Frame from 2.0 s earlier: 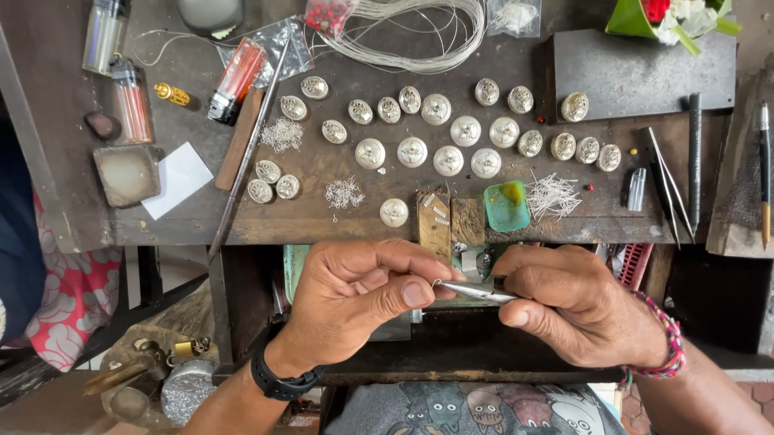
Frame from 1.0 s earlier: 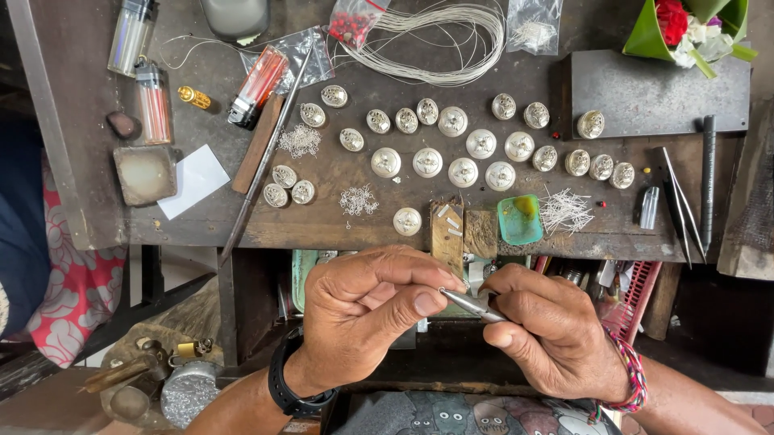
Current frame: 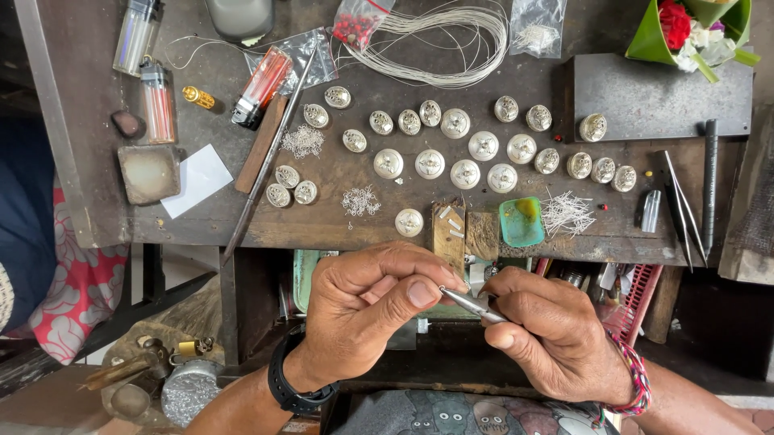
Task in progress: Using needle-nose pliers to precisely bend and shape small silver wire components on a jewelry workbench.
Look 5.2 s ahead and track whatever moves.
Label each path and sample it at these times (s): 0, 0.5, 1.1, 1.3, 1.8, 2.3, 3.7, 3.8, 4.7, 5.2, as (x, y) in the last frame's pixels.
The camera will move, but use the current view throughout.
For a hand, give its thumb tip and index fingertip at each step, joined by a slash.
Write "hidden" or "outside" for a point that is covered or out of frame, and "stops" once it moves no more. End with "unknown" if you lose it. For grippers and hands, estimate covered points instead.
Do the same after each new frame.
steel needle-nose pliers: (483, 311) (476, 304) (472, 308) (473, 308) (481, 312) (479, 310) (464, 312) (463, 311) stops
small silver wire piece: (440, 288) (432, 281) (431, 280) (431, 279) (435, 283) (433, 285) (427, 277) stops
left hand: (432, 286)/(446, 281) (421, 276)/(432, 275) (419, 269)/(438, 272) (419, 269)/(437, 272) (424, 280)/(433, 268) (424, 274)/(430, 274) (409, 294)/(419, 268) (407, 283)/(424, 278) (411, 268)/(426, 276) (410, 269)/(425, 272)
right hand: (496, 332)/(506, 330) (489, 327)/(496, 327) (490, 326)/(485, 358) (490, 325)/(489, 359) (508, 323)/(529, 359) (504, 324)/(521, 364) (480, 338)/(479, 363) (479, 335)/(469, 358) (477, 327)/(455, 355) (479, 324)/(473, 349)

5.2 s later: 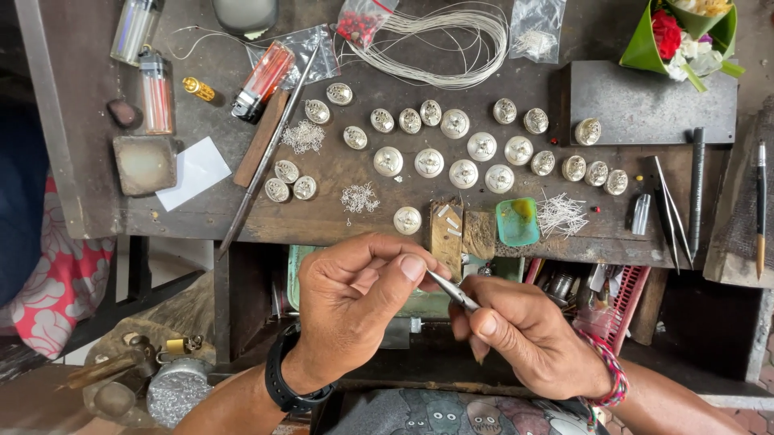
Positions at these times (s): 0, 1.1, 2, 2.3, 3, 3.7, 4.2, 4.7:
steel needle-nose pliers: (466, 301) (464, 289) (467, 293) (469, 297) (599, 287) outside outside outside
left hand: (417, 261)/(430, 265) (414, 250)/(430, 256) (417, 257)/(432, 265) (420, 262)/(430, 270) (353, 221)/(353, 218) (502, 318)/(489, 311) (505, 312)/(491, 302) (508, 296)/(493, 283)
right hand: (482, 318)/(473, 344) (472, 310)/(480, 312) (481, 314)/(489, 329) (485, 324)/(482, 330) (610, 329)/(569, 325) outside/(740, 233) outside/(751, 234) (715, 215)/(740, 239)

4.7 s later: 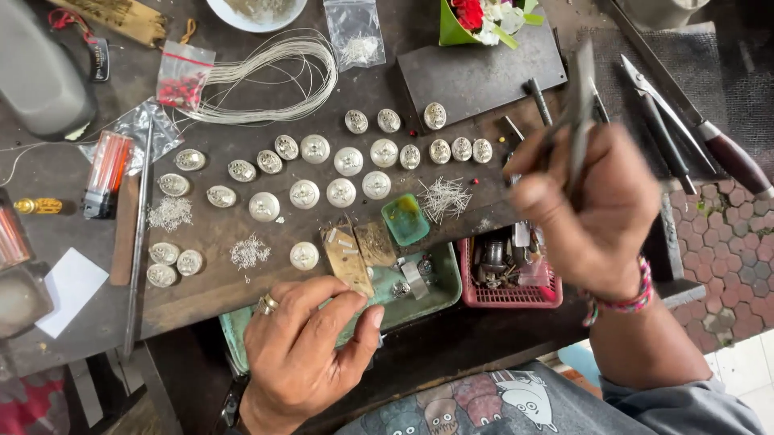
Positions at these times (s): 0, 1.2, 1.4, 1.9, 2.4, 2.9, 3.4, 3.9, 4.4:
steel needle-nose pliers: (580, 115) (507, 298) (566, 262) (605, 232) (613, 213) (605, 223) (597, 221) (591, 225) (580, 232)
small green plastic tub: (405, 220) (423, 231) (437, 192) outside hidden hidden hidden hidden hidden
left hand: (377, 308)/(362, 300) (477, 279)/(454, 197) (493, 228)/(485, 152) outside outside outside (429, 21)/(426, 33) (427, 31)/(426, 38) outside
right hand: (525, 169)/(549, 185) (482, 284)/(535, 291) (516, 253)/(582, 268) (552, 228)/(608, 230) (591, 218)/(634, 228) (592, 226)/(639, 232) (588, 228)/(633, 229) (580, 233)/(627, 233) (573, 235)/(613, 236)

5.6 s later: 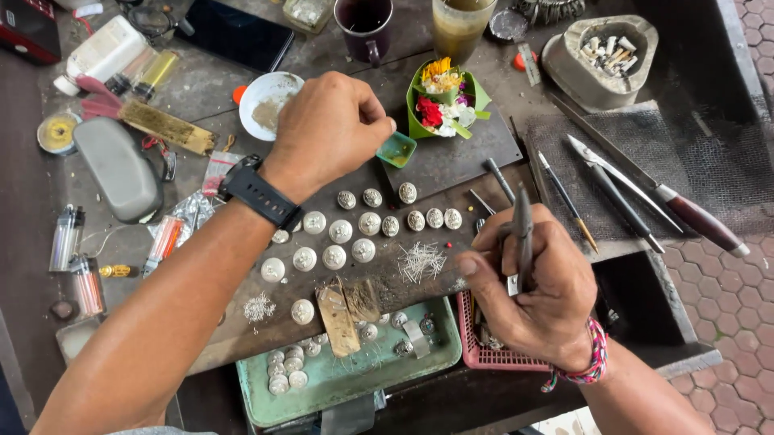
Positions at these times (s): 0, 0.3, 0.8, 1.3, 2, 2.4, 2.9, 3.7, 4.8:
steel needle-nose pliers: (522, 232) (544, 206) (428, 252) (428, 299) (426, 294) (425, 294) (328, 346) (317, 372) (310, 382)
small silver wire piece: hidden hidden hidden hidden hidden (387, 272) (287, 332) (263, 365) (258, 380)
left hand: (383, 124)/(380, 136) (334, 202)/(334, 189) (307, 351)/(325, 354) (343, 383)/(342, 365) (340, 376)/(338, 363) (339, 379)/(323, 383) (247, 363)/(269, 316) (225, 370)/(237, 364) (231, 388)/(234, 382)
right hand: (462, 256)/(511, 272) (483, 242)/(518, 263) (417, 278)/(438, 272) (436, 321)/(467, 321) (432, 313)/(465, 317) (431, 315)/(469, 326) (339, 356)/(367, 387) (332, 378)/(358, 411) (320, 387)/(354, 410)

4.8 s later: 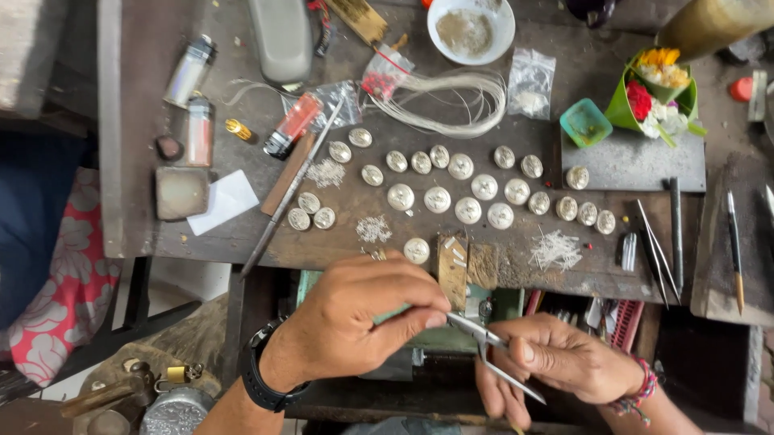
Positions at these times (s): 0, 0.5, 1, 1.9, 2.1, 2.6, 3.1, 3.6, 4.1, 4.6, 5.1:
steel needle-nose pliers: (483, 335) (505, 309) (482, 319) (481, 317) (479, 311) (482, 313) (488, 319) (482, 311) (490, 323) (486, 313) (484, 311)
small silver wire piece: (446, 314) (461, 295) (454, 290) (450, 290) (449, 287) (449, 287) (454, 294) (450, 290) (456, 301) (452, 294) (452, 292)
left hand: (447, 316)/(446, 310) (451, 288)/(461, 282) (448, 291)/(459, 282) (446, 290)/(453, 283) (446, 289)/(452, 281) (444, 288)/(451, 283) (452, 295)/(455, 286) (447, 297)/(449, 289) (452, 303)/(455, 296) (450, 299)/(459, 286) (450, 298)/(459, 288)
right hand: (518, 347)/(519, 379) (536, 327)/(534, 355) (507, 328)/(513, 359) (491, 336)/(501, 351) (485, 332)/(491, 325) (497, 332)/(489, 349) (506, 334)/(512, 360) (482, 331)/(497, 318) (514, 339)/(506, 377) (489, 334)/(497, 318) (481, 328)/(505, 318)

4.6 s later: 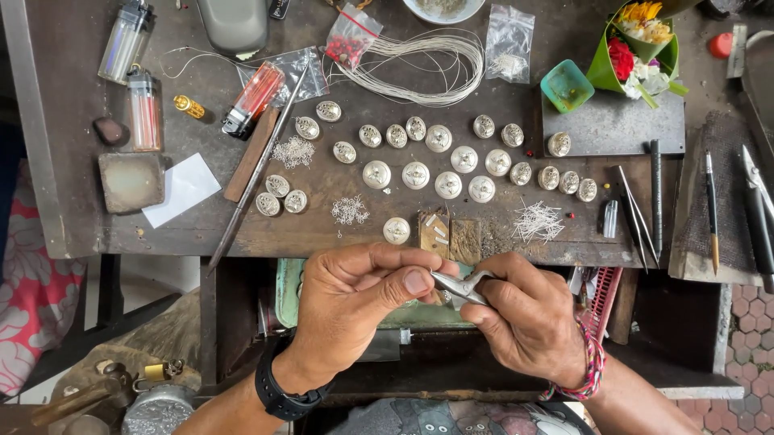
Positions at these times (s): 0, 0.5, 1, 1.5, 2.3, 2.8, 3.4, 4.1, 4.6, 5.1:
steel needle-nose pliers: (467, 290) (465, 287) (475, 296) (494, 297) (478, 298) (465, 298) (464, 299) (458, 300) (456, 292) (452, 295)
small silver wire piece: (431, 273) (431, 271) (429, 276) (436, 284) (437, 273) (430, 271) (427, 273) (423, 274) (420, 264) (416, 263)
left hand: (428, 279)/(437, 264) (428, 278)/(437, 267) (424, 277)/(432, 269) (432, 274)/(453, 274) (432, 278)/(444, 267) (428, 275)/(435, 269) (417, 268)/(437, 265) (418, 259)/(436, 272) (413, 256)/(431, 258) (406, 251)/(422, 257)
right hand: (471, 311)/(479, 294) (463, 305)/(487, 293) (495, 317)/(471, 315) (515, 318)/(530, 320) (491, 316)/(496, 323) (477, 319)/(482, 328) (475, 320)/(481, 332) (469, 320)/(474, 330) (468, 314)/(474, 322) (468, 312)/(443, 337)

